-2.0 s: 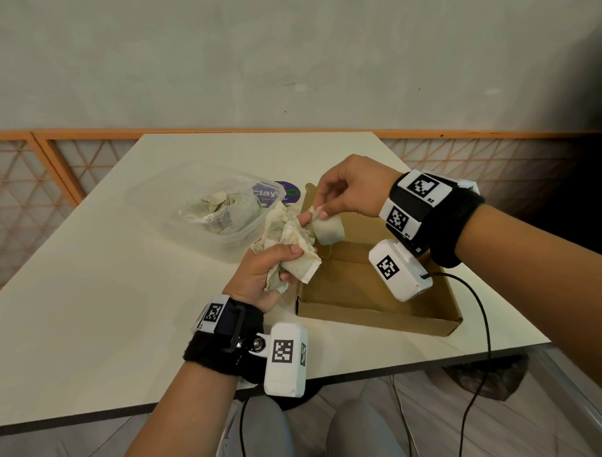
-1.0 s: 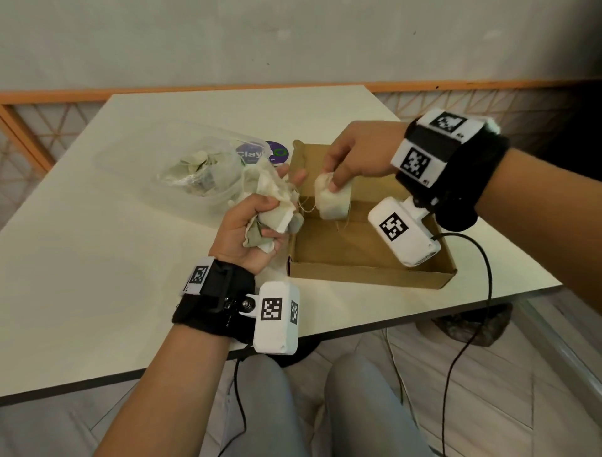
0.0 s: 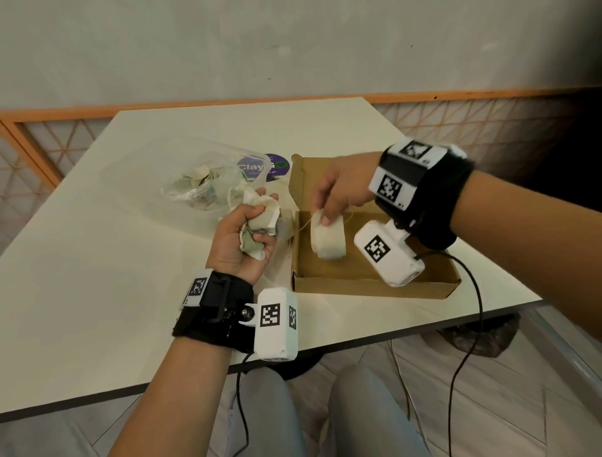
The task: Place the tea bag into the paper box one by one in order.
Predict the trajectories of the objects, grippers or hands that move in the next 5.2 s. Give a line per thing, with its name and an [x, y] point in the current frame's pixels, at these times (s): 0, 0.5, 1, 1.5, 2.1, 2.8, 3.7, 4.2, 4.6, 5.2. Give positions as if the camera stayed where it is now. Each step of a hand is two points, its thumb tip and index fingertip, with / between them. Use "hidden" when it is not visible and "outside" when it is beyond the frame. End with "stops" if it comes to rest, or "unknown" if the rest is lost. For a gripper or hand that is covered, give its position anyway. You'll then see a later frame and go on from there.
bunch of tea bags: [258, 219] [260, 219] [262, 220] [245, 218] [228, 220] [243, 221] [225, 226] [226, 221] [243, 210] [288, 225]
white tea bag with string: [328, 236] [312, 239] [315, 218] [313, 222] [303, 235] stops
white tea bag with string: hidden hidden hidden hidden hidden [271, 231] [271, 231] [288, 220] [302, 211] [324, 197]
left hand: [262, 210]/[265, 192] [264, 210]/[264, 194] [267, 212]/[267, 197] [249, 201]/[266, 188] [226, 204]/[243, 193] [247, 216]/[245, 210] [243, 219]/[253, 213] [239, 215]/[256, 207] [257, 211]/[266, 197] [298, 232]/[310, 227]
right hand: [320, 225]/[312, 218] [307, 223]/[306, 217] [313, 206]/[311, 176] [329, 212]/[320, 200] [267, 228]/[269, 225] [299, 165]/[293, 175] [290, 198]/[287, 203] [253, 232]/[269, 237] [275, 198]/[273, 201] [314, 178]/[315, 181]

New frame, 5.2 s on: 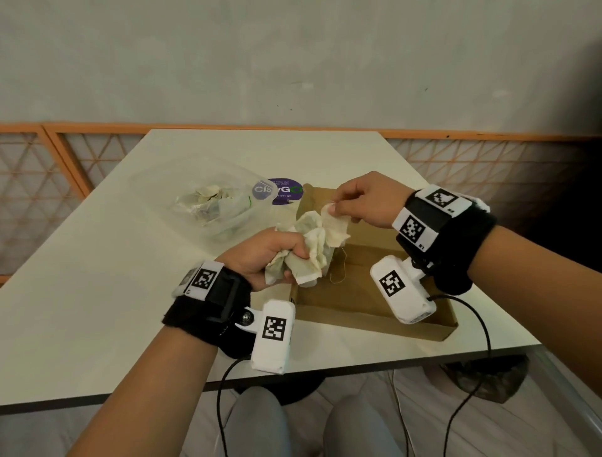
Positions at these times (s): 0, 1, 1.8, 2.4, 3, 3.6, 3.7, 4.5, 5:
bunch of tea bags: [301, 250] [254, 241] [261, 243] [305, 221] [314, 220] [323, 209] [322, 208] [324, 206] [325, 212]
white tea bag with string: [336, 226] [310, 242] [314, 253] stops
white tea bag with string: hidden hidden hidden [329, 211] [371, 221] [351, 238] [354, 233] [360, 223] [357, 238]
left hand: [309, 257]/[321, 253] [259, 233]/[273, 215] [266, 236]/[286, 221] [308, 189]/[329, 202] [332, 220]/[328, 212] [346, 217]/[344, 214] [347, 195]/[346, 204] [343, 211]/[343, 201] [351, 225]/[346, 208]
right hand: [328, 207]/[328, 210] [319, 251]/[317, 247] [348, 268]/[344, 272] [322, 205]/[321, 211] [364, 215]/[368, 211] [344, 227]/[344, 220] [344, 223]/[345, 215] [359, 209]/[359, 203] [350, 218]/[349, 211]

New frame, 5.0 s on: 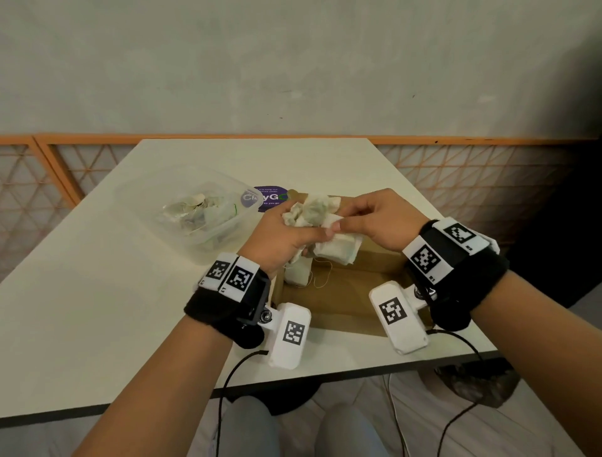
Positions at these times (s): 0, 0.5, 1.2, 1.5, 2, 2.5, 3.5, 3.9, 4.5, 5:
bunch of tea bags: [307, 219] [270, 253] [260, 268] [259, 265] [257, 258] [269, 245] [271, 246] [274, 244] [284, 239] [280, 235]
white tea bag with string: [339, 244] [355, 266] [342, 286] [335, 290] [341, 282] [337, 296] [336, 280] [326, 282] stops
white tea bag with string: hidden hidden hidden hidden hidden hidden hidden hidden [320, 231] [326, 219]
left hand: [332, 231]/[327, 214] [286, 240]/[282, 243] [274, 283]/[269, 279] [272, 283]/[267, 278] [274, 234]/[265, 235] [294, 243]/[289, 241] [297, 246]/[294, 242] [299, 246]/[295, 240] [294, 203]/[301, 214] [283, 206]/[296, 214]
right hand: [331, 224]/[331, 218] [348, 258]/[351, 254] [331, 275]/[330, 267] [327, 283]/[332, 268] [329, 267]/[331, 263] [327, 278]/[326, 274] [358, 290]/[365, 291] [331, 277]/[345, 295] [315, 241]/[318, 229] [318, 222]/[314, 231]

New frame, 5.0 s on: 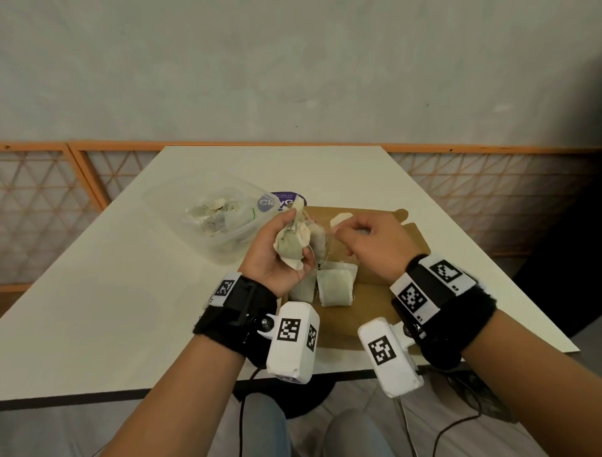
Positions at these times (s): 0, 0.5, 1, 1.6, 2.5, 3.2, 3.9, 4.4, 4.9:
bunch of tea bags: [296, 237] [288, 238] [315, 245] [306, 241] [304, 240] [310, 244] [305, 238] [309, 235] [293, 241]
white tea bag with string: [340, 223] [335, 240] [345, 231] [341, 220] [329, 215] [330, 214] [363, 226] [357, 215] [345, 207]
left hand: [300, 209]/[312, 218] [295, 216]/[311, 213] [334, 209]/[353, 226] [329, 222]/[333, 220] [317, 205]/[333, 205] [317, 207]/[331, 209] [328, 211]/[328, 217] [330, 219]/[331, 214] [303, 196]/[317, 210]
right hand: [333, 225]/[329, 234] [331, 238]/[332, 243] [336, 223]/[334, 230] [334, 216]/[333, 217] [327, 205]/[338, 211] [334, 212]/[344, 217] [356, 198]/[342, 223] [349, 198]/[342, 207] [343, 205]/[344, 214]

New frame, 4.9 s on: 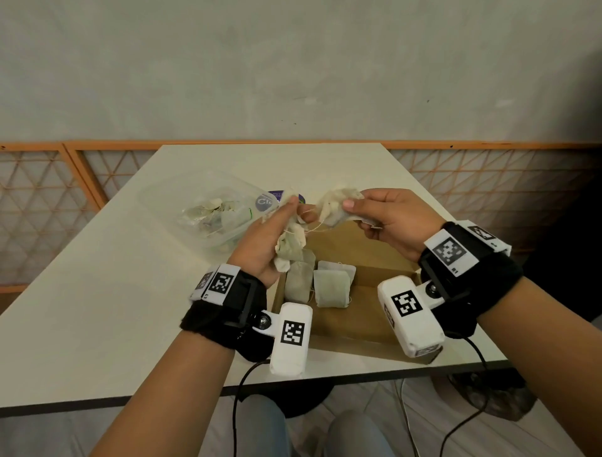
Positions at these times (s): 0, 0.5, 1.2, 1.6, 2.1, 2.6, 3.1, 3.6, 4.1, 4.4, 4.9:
bunch of tea bags: [290, 242] [303, 233] [302, 231] [299, 224] [305, 224] [304, 224] [245, 253] [248, 252] [244, 257] [243, 259] [214, 271]
white tea bag with string: [342, 207] [333, 219] [332, 230] [349, 215] [338, 218] [333, 233] [323, 263] [318, 291] [298, 288] stops
left hand: [299, 196]/[315, 211] [331, 215]/[327, 207] [328, 207]/[328, 204] [309, 202]/[308, 202] [327, 209]/[330, 206] [336, 218]/[334, 211] [251, 225]/[250, 230] [247, 224]/[245, 231] [242, 229]/[243, 237] [246, 234]/[245, 240] [217, 249]/[217, 248]
right hand: [341, 205]/[342, 214] [342, 204]/[339, 211] [332, 216]/[342, 222] [351, 214]/[347, 184] [335, 218]/[339, 191] [331, 223]/[327, 212] [324, 259]/[321, 245] [320, 290]/[318, 280] [305, 288]/[304, 276] [296, 282]/[309, 272] [297, 280]/[290, 282]

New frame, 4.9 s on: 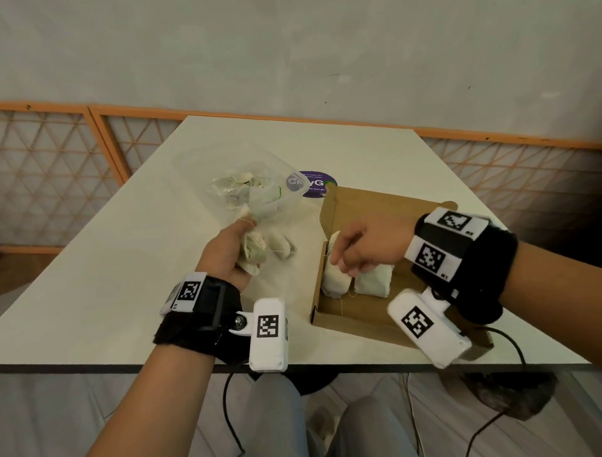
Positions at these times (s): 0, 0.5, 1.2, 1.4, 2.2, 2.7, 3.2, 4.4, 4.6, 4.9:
bunch of tea bags: [252, 248] [255, 250] [257, 247] [249, 249] [310, 229] [359, 204] [341, 213] [330, 227] [340, 225] [335, 225]
white tea bag with string: [279, 245] [281, 244] [275, 280] [275, 280] [354, 236] [376, 238] [403, 240] [376, 274] [368, 268] [369, 279]
left hand: [256, 226]/[257, 224] [259, 229]/[262, 230] [267, 233]/[276, 230] [257, 232]/[261, 230] [305, 184]/[328, 196] [369, 158]/[379, 179] [362, 174]/[352, 191] [352, 218]/[348, 219] [358, 216]/[360, 219] [352, 215]/[353, 217]
right hand: [340, 264]/[334, 266] [283, 251]/[281, 247] [291, 216]/[284, 226] [282, 277]/[281, 283] [359, 213]/[349, 203] [376, 216]/[365, 213] [407, 227]/[402, 224] [413, 299]/[390, 317] [389, 306]/[366, 304] [386, 301]/[367, 310]

